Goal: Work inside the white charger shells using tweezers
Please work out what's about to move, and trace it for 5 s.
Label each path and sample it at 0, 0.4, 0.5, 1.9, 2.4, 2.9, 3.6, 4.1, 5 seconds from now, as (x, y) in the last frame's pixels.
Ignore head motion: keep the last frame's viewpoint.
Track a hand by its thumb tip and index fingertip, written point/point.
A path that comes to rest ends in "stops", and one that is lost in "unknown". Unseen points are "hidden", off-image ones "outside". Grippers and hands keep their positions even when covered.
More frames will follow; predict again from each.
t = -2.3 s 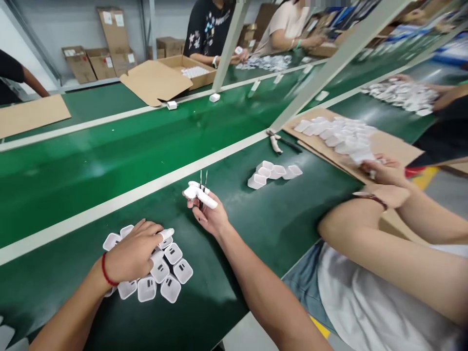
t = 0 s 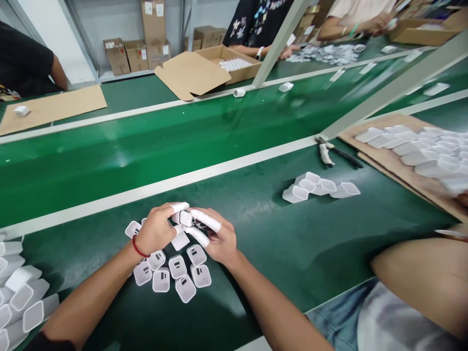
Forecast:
black metal tweezers: (205, 229) (201, 229) (200, 228) (201, 207) (202, 203) (204, 200) (205, 204) (201, 227) (216, 243)
white charger plug insert: (186, 218) (185, 219) (184, 220) (179, 209) (180, 210) (182, 210) (177, 210) (182, 217) (188, 223)
left hand: (175, 225)/(188, 208) (171, 225)/(190, 208) (170, 226)/(191, 211) (170, 206)/(177, 205) unknown
right hand: (191, 229)/(191, 213) (190, 230)/(189, 214) (188, 233)/(188, 214) (191, 209)/(190, 203) unknown

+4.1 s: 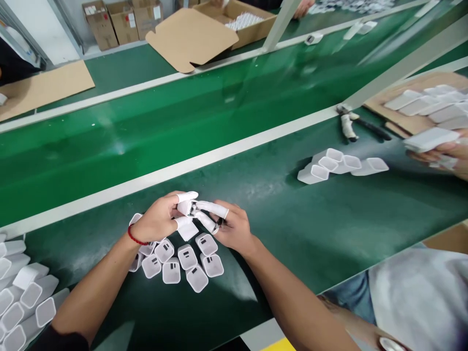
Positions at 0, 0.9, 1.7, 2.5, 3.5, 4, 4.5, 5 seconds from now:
black metal tweezers: (211, 217) (230, 234) (228, 238) (224, 223) (220, 201) (232, 205) (217, 220) (219, 220)
white charger shell: (186, 208) (191, 213) (190, 212) (190, 205) (191, 205) (191, 204) (202, 216) (203, 217)
white charger plug insert: (189, 208) (196, 214) (195, 214) (190, 205) (191, 205) (192, 205) (202, 216) (203, 217)
left hand: (191, 221)/(198, 196) (187, 224)/(202, 203) (187, 225)/(201, 202) (193, 205)/(198, 192) unknown
right hand: (206, 213)/(203, 217) (216, 223)/(214, 223) (216, 222)/(211, 223) (212, 210)/(209, 196) (226, 212)/(206, 190) (223, 195)/(215, 188) (195, 226)/(196, 201) (194, 222)/(192, 204)

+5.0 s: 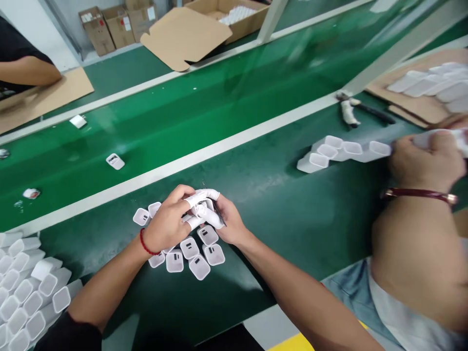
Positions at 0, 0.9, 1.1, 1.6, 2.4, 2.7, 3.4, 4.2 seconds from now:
black metal tweezers: (217, 210) (233, 193) (230, 193) (251, 215) (225, 227) (217, 231) (226, 233) (227, 196)
white charger shell: (203, 208) (154, 178) (153, 177) (184, 190) (194, 199) (195, 198) (197, 202) hidden
white charger plug insert: (203, 208) hidden hidden (184, 189) (193, 198) (193, 197) (193, 200) hidden
left hand: (198, 217)/(203, 208) (149, 164)/(159, 173) (144, 160)/(157, 172) (179, 200)/(187, 189) (180, 204)/(196, 198) (176, 204)/(195, 198) (178, 204)/(197, 198) (135, 162)/(124, 148)
right hand: (193, 212)/(192, 196) (238, 178)/(210, 186) (233, 179)/(211, 191) (229, 209)/(232, 197) (213, 221)/(203, 209) (211, 226)/(200, 214) (216, 228)/(205, 221) (223, 191)/(212, 190)

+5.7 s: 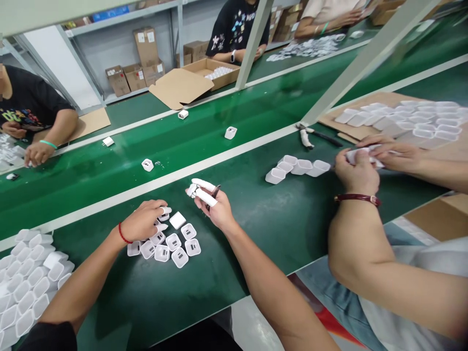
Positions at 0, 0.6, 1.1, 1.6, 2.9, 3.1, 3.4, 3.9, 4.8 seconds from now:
black metal tweezers: (214, 193) (216, 198) (210, 198) (209, 200) (198, 207) stops
white charger shell: (165, 213) (173, 197) (173, 195) (174, 197) stops
white charger plug insert: (192, 190) (190, 191) (180, 189) (180, 190) (175, 196) stops
left hand: (149, 221)/(166, 217) (174, 205)/(178, 188) (174, 205)/(179, 187) (182, 208)/(180, 188) (177, 208)/(182, 184) (177, 208)/(182, 184) (178, 208)/(182, 184) (177, 210)/(184, 187) (181, 207)/(185, 190)
right hand: (196, 189)/(190, 183) (196, 194)/(196, 184) (194, 197)/(195, 184) (192, 201)/(193, 185) (185, 208)/(183, 194) (186, 209)/(183, 195) (186, 209)/(183, 194) (185, 210)/(181, 196) (187, 206)/(184, 191)

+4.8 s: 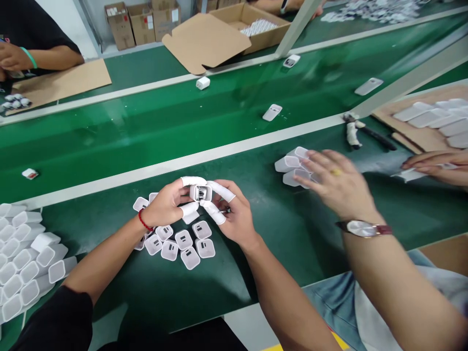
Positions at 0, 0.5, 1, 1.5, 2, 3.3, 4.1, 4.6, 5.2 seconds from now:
black metal tweezers: (223, 210) (224, 210) (235, 212) (219, 212) (209, 221) (213, 204) (216, 192) (195, 208) (216, 202)
white charger shell: (200, 193) (198, 195) (192, 184) (195, 189) (193, 190) (80, 164) (73, 169) stops
white charger plug insert: (201, 193) (199, 195) (192, 185) (195, 189) (194, 191) hidden hidden hidden hidden
white charger plug insert: (30, 174) (30, 174) (30, 174) (30, 174) (30, 174) (30, 174) (117, 148) (118, 246) (178, 199)
left hand: (200, 205)/(207, 182) (203, 199)/(206, 185) (196, 188)/(196, 176) (196, 195)/(192, 197) (193, 192)/(196, 180) (106, 152)/(106, 153) (135, 154)/(138, 146) (163, 213)/(176, 192) (156, 208)/(159, 197)
right hand: (207, 203)/(207, 184) (210, 203)/(206, 186) (221, 205)/(219, 195) (209, 208)/(204, 198) (206, 218)/(195, 203) (207, 203)/(204, 189) (216, 192)/(207, 180) (182, 208)/(181, 193) (198, 196)/(201, 181)

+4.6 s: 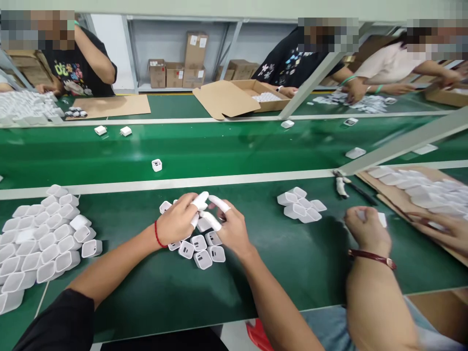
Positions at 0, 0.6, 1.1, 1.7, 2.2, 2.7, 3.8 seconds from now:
black metal tweezers: (220, 214) (234, 214) (238, 217) (233, 221) (229, 220) (230, 223) (243, 217)
white charger shell: (181, 206) (183, 205) (198, 201) (209, 208) (207, 208) (211, 206) (204, 197)
white charger plug insert: (205, 204) (220, 201) (224, 202) (219, 205) (215, 205) (214, 203) (208, 193)
left hand: (193, 213)/(209, 197) (180, 212)/(182, 204) (194, 208)/(202, 192) (204, 212)/(217, 202) (202, 214)/(216, 204) (204, 216)/(216, 203) (209, 199)/(206, 192)
right hand: (210, 212)/(210, 200) (219, 207)/(222, 197) (220, 210)/(223, 198) (219, 218)/(221, 200) (215, 217)/(219, 200) (213, 218)/(220, 199) (238, 213)/(236, 207)

